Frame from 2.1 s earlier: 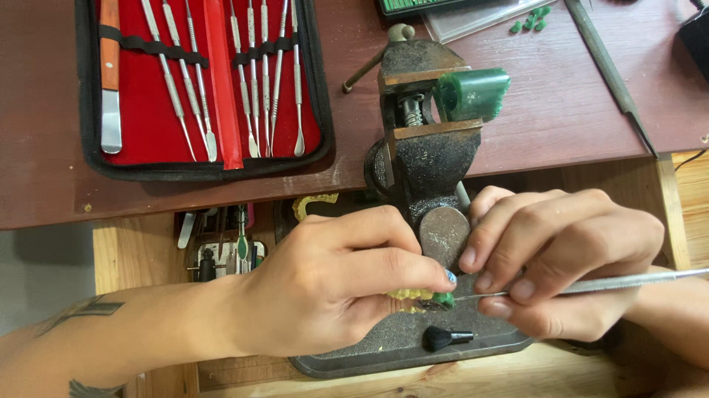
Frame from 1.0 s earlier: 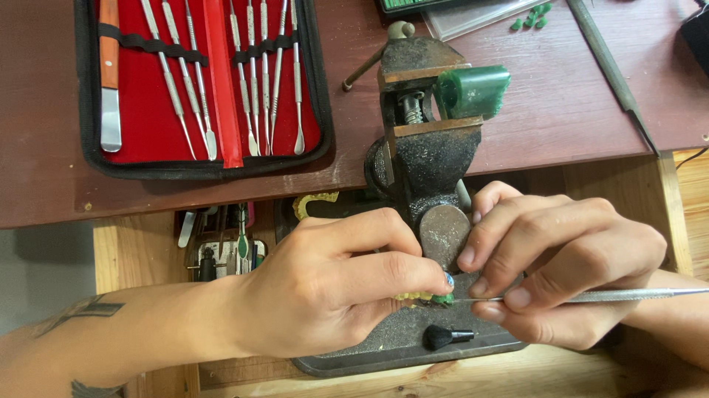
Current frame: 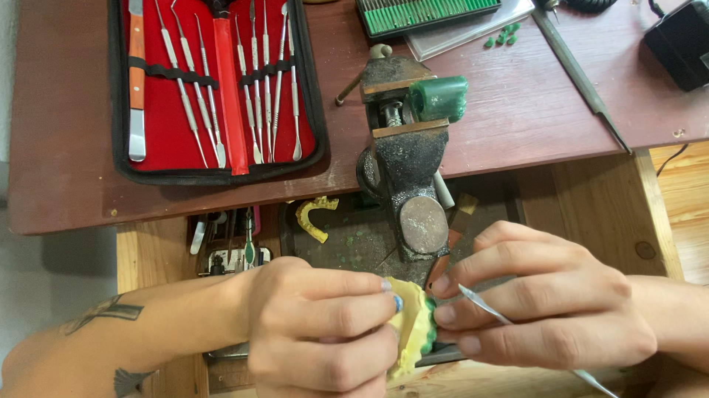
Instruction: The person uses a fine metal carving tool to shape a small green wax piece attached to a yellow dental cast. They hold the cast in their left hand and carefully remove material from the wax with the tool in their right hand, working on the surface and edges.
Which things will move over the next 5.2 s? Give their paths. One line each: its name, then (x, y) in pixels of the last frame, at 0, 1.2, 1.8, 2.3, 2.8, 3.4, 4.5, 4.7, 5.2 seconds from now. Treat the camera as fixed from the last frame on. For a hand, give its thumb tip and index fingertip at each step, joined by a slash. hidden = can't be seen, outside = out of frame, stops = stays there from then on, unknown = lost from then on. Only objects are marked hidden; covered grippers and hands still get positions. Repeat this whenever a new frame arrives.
yellow dental cast with green wax: (411, 326) (415, 298) (421, 289) (422, 273) stops
double-ended metal carving tool: (536, 343) (530, 322) (589, 284) (556, 273) (557, 278) (549, 285) (553, 280) stops
left hand: (384, 377)/(382, 357) (405, 324)/(401, 321) (394, 296)/(412, 265) (401, 277)/(413, 248) (398, 271)/(413, 251) (401, 264)/(415, 251) stops
right hand: (483, 352)/(460, 340) (435, 330)/(464, 315) (560, 287)/(495, 286) (492, 287)/(491, 271) (480, 290)/(502, 281) (473, 288)/(495, 284) (475, 285)/(500, 280) stops

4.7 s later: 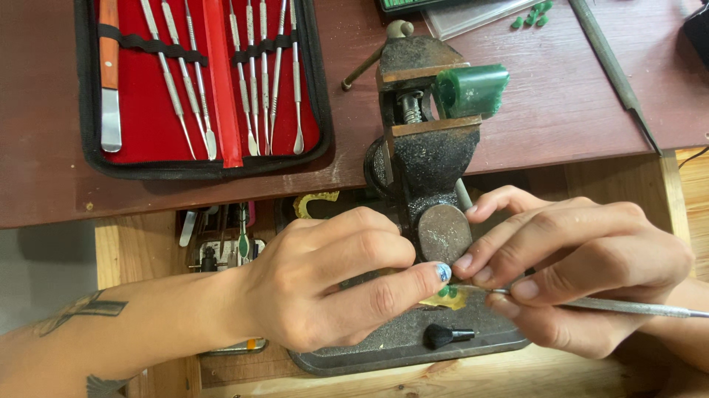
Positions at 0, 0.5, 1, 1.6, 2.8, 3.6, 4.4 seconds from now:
double-ended metal carving tool: (593, 304) (592, 303) (594, 308) (583, 268) (587, 268) (583, 272) (575, 277)
right hand: (501, 301)/(531, 302) (498, 303)/(530, 302) (496, 313)/(531, 309) (495, 297)/(524, 284) (505, 295)/(535, 278) (485, 302)/(521, 286) (484, 299)/(519, 288)

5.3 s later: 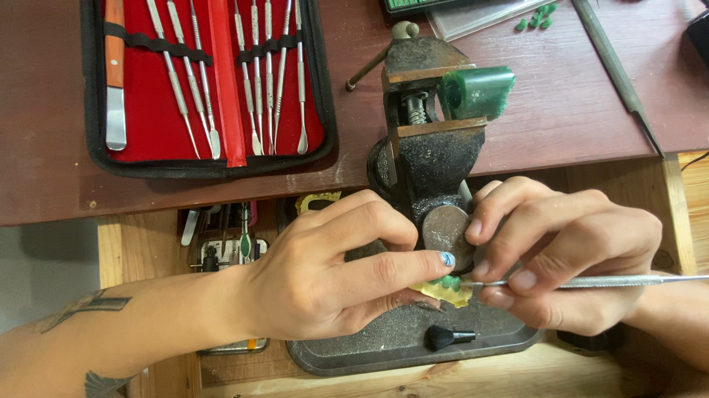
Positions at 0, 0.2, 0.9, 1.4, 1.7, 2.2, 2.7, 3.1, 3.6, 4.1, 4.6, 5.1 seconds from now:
yellow dental cast with green wax: (445, 291) (446, 291) (447, 293) (447, 292) (447, 291) (447, 293) (446, 295) (453, 343) (460, 348) (442, 340) (420, 305) (412, 284)
double-ended metal carving tool: (593, 282) (596, 283) (593, 283) (593, 279) (591, 277) (588, 276) (584, 274) (641, 362) (591, 380) (672, 355) (609, 253) (581, 237)
left hand: (429, 297)/(444, 261) (437, 301)/(443, 260) (443, 296)/(445, 261) (437, 295)/(445, 261) (428, 293)/(441, 259) (429, 293)/(437, 262) (429, 295)/(436, 266) (431, 354)/(446, 298) (440, 382)/(467, 288) (427, 372)/(454, 282) (394, 311)/(433, 228) (385, 283)/(420, 211)
right hand: (493, 301)/(526, 292) (493, 301)/(531, 290) (501, 302)/(534, 293) (496, 299)/(531, 291) (496, 301)/(528, 293) (492, 303)/(526, 292) (489, 293)/(523, 281) outside/(539, 349) outside/(530, 380) (600, 341)/(553, 330) (537, 274)/(550, 246) (508, 267)/(528, 245)

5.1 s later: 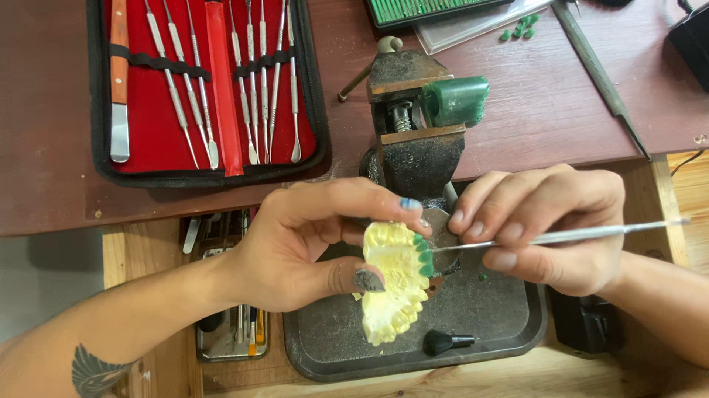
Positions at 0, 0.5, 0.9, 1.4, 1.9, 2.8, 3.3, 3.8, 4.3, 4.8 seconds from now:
yellow dental cast with green wax: (397, 282) (398, 282) (400, 292) (406, 301) stops
double-ended metal carving tool: (559, 235) (554, 230) (553, 235) (552, 248) (550, 251) (547, 254) stops
left hand: (371, 281)/(404, 213) (376, 278)/(406, 222) (378, 292)/(400, 233) (385, 318)/(392, 251) stops
right hand: (493, 266)/(510, 244) (487, 260)/(509, 239) (484, 258)/(508, 241) (480, 263)/(507, 247) stops

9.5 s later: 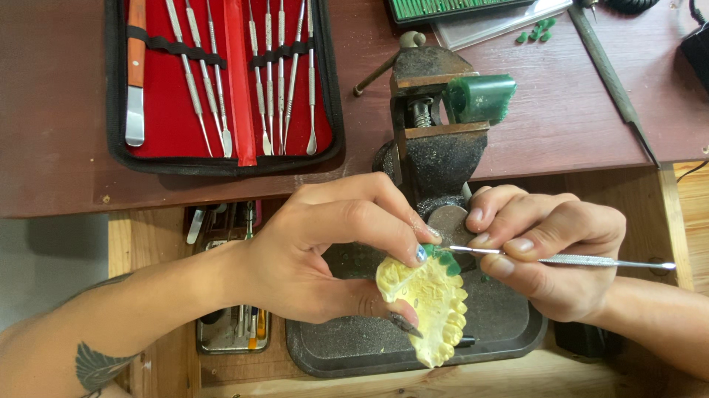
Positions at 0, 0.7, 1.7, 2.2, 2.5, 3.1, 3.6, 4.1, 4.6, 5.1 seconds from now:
yellow dental cast with green wax: (427, 304) (426, 304) (420, 297) (418, 292) (423, 291) (421, 282) stops
double-ended metal carving tool: (558, 258) (559, 259) (560, 242) (566, 242) (568, 240) (572, 228) stops
left hand: (409, 318)/(414, 258) (409, 317)/(413, 258) (402, 298)/(415, 254) (396, 287)/(421, 234) (402, 286)/(425, 231) (394, 271)/(442, 201) (399, 270)/(445, 218) (401, 264)/(456, 204) (404, 262)/(459, 204) (406, 260)/(460, 202)
right hand: (494, 265)/(522, 257) (494, 265)/(522, 257) (504, 261)/(528, 243) (502, 262)/(527, 245) (502, 263)/(526, 243) (508, 263)/(529, 240) (512, 266)/(532, 243) (514, 267)/(536, 245) stops

